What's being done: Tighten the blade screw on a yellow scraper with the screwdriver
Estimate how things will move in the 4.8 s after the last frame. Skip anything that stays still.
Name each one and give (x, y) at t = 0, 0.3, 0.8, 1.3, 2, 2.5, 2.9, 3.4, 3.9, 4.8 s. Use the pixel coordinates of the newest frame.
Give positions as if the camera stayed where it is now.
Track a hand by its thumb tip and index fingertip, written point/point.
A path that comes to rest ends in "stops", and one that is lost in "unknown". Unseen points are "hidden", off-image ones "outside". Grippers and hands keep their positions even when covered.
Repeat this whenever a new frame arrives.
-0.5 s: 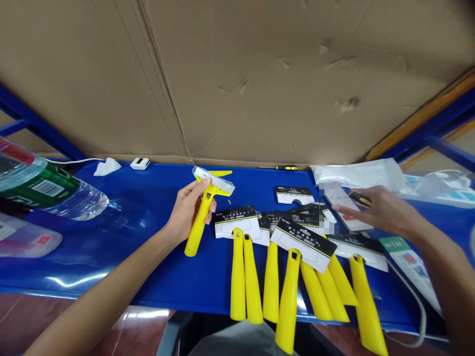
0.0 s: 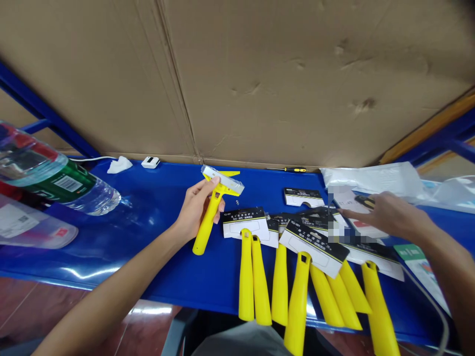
yellow scraper with bare blade: (211, 211) (209, 210) (205, 209) (204, 206) (207, 209) (216, 227) (213, 231) (213, 231) (215, 236) (220, 228)
black and pale yellow screwdriver: hidden hidden (292, 181) (230, 170) (342, 103) (278, 173) (258, 191) (258, 177) (253, 185) (254, 187)
yellow blade clamp plate: (229, 173) (229, 173) (229, 173) (221, 174) (303, 108) (269, 192) (248, 208) (248, 205) (248, 212) (246, 202)
left hand: (223, 178)/(220, 188) (221, 177)/(220, 187) (219, 177)/(219, 184) (217, 176)/(215, 182) (221, 178)/(221, 186) (244, 200)/(242, 212) (245, 206)/(244, 215) (242, 202)/(243, 212) (246, 218)/(248, 216) (247, 205)/(249, 207)

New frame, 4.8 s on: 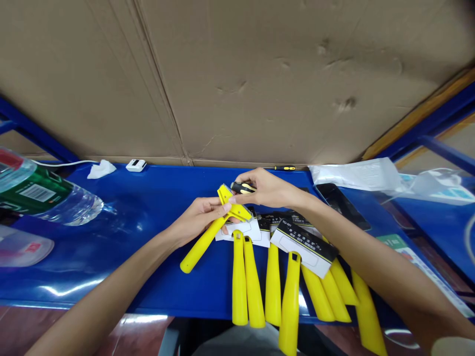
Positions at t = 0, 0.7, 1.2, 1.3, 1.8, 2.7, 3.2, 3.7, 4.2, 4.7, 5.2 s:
yellow scraper with bare blade: (211, 232) (209, 236) (209, 230) (208, 229) (209, 230) (184, 197) (194, 203) (197, 205) (198, 206) (201, 211) (203, 212)
black and pale yellow screwdriver: (243, 188) (243, 186) (244, 185) (244, 185) (244, 183) (231, 181) (250, 165) (237, 195) (236, 196) (235, 195) (241, 189)
yellow blade clamp plate: (235, 205) (234, 210) (232, 204) (231, 204) (232, 204) (172, 166) (188, 173) (198, 175) (200, 178) (207, 182) (209, 184)
left hand: (237, 207)/(240, 209) (238, 212)/(240, 216) (233, 204)/(236, 207) (233, 205)/(236, 206) (234, 207)/(237, 208) (187, 167)/(189, 165) (199, 175)/(201, 172) (204, 177)/(205, 177) (208, 179)/(208, 179) (212, 184)/(215, 182) (215, 185)/(217, 185)
right hand: (228, 203)/(238, 198) (229, 203)/(235, 197) (227, 204)/(236, 198) (226, 203)/(235, 197) (224, 200)/(234, 196) (224, 190)/(225, 190) (230, 169)/(231, 170) (231, 206)/(228, 202) (228, 207)/(231, 204) (237, 197)/(233, 199) (234, 197)/(235, 196)

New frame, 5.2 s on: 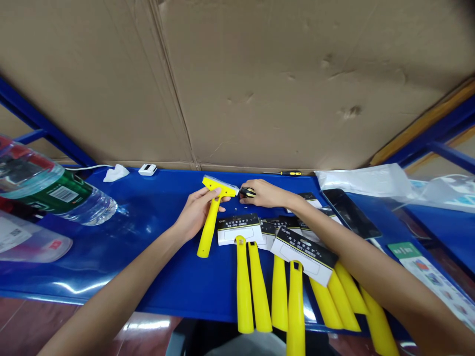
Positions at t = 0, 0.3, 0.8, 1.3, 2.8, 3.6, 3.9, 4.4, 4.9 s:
yellow scraper with bare blade: (212, 215) (211, 214) (213, 221) (208, 213) (211, 235) (214, 220) (225, 203) (197, 200) (198, 201)
black and pale yellow screwdriver: (248, 193) (247, 194) (239, 197) (248, 186) (243, 192) (247, 184) (251, 179) (256, 195) (254, 188)
yellow blade clamp plate: (220, 187) (219, 187) (217, 191) (213, 185) (237, 211) (236, 200) (239, 193) (214, 169) (214, 170)
left hand: (224, 188)/(225, 188) (223, 188)/(224, 188) (225, 194)/(228, 191) (215, 186)/(218, 185) (242, 214)/(244, 216) (238, 210)/(231, 181) (232, 220)/(241, 206) (211, 181)/(207, 173) (207, 184)/(203, 171)
right hand: (241, 201)/(242, 200) (242, 199)/(244, 201) (231, 201)/(230, 198) (239, 192)/(234, 189) (227, 207)/(233, 201) (231, 200)/(237, 191) (233, 193)/(240, 186) (251, 212)/(249, 205) (245, 198)/(248, 200)

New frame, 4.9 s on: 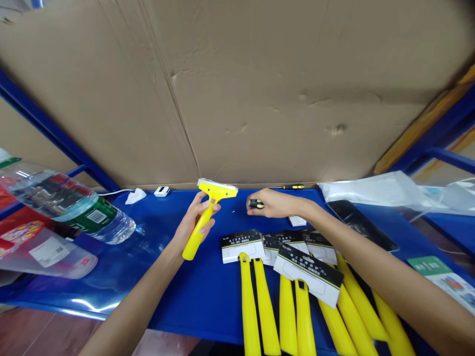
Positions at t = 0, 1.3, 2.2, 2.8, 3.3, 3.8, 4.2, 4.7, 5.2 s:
yellow scraper with bare blade: (204, 218) (217, 230) (215, 223) (214, 223) (212, 224) (210, 223) (210, 224) (207, 221) (209, 224)
black and pale yellow screwdriver: (256, 204) (254, 198) (256, 179) (253, 181) (252, 185) (251, 188) (252, 186) (253, 186) (255, 191)
yellow blade clamp plate: (217, 190) (232, 202) (228, 198) (228, 198) (227, 198) (224, 196) (223, 197) (219, 194) (222, 196)
left hand: (211, 202)/(209, 191) (229, 212)/(227, 203) (222, 208)/(221, 197) (222, 208)/(220, 195) (221, 208)/(219, 196) (219, 206)/(216, 195) (218, 207)/(216, 195) (214, 204)/(212, 190) (218, 207)/(215, 194)
right hand: (248, 214)/(251, 215) (241, 208)/(250, 204) (252, 182)/(252, 174) (249, 186)/(249, 176) (252, 195)/(244, 176) (248, 198)/(243, 182) (249, 198)/(243, 182) (250, 197)/(243, 183) (247, 198)/(248, 191)

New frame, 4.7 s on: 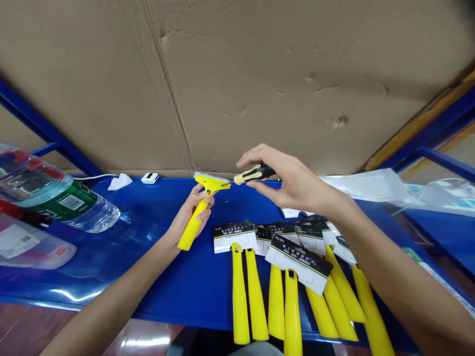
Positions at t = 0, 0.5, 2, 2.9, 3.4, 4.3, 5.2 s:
yellow scraper with bare blade: (199, 211) (201, 214) (200, 212) (198, 212) (198, 211) (188, 202) (186, 202)
yellow blade clamp plate: (212, 183) (216, 185) (212, 184) (209, 184) (209, 183) (196, 173) (197, 173)
left hand: (207, 193)/(205, 179) (211, 197)/(208, 183) (208, 195)/(205, 181) (207, 194)/(203, 181) (206, 193)/(203, 181) (196, 185)/(189, 176) (193, 186)/(187, 175)
right hand: (247, 187)/(240, 171) (245, 188)/(245, 180) (246, 187)/(241, 178) (242, 188)/(243, 182) (234, 188)/(243, 181) (246, 165)/(256, 170) (242, 173)/(252, 176)

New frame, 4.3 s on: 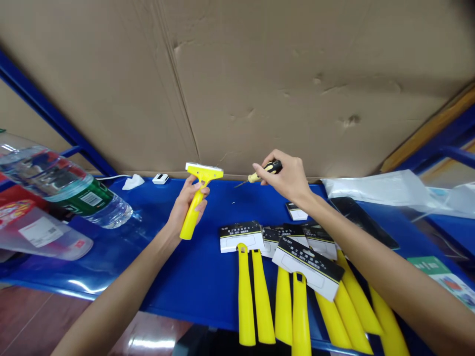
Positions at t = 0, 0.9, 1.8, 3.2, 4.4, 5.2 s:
yellow scraper with bare blade: (196, 201) (194, 201) (206, 208) (216, 221) stops
black and pale yellow screwdriver: (263, 172) (258, 178) (251, 191) (264, 174) (262, 176) (262, 178)
yellow blade clamp plate: (204, 173) (205, 173) (220, 187) (241, 208) stops
left hand: (203, 185)/(197, 176) (201, 185)/(196, 175) (214, 193)/(212, 189) (230, 209)/(232, 205) stops
right hand: (252, 166)/(263, 170) (248, 174)/(258, 176) (238, 189)/(251, 188) (251, 169)/(263, 171) (247, 172)/(262, 173) (248, 173)/(261, 174)

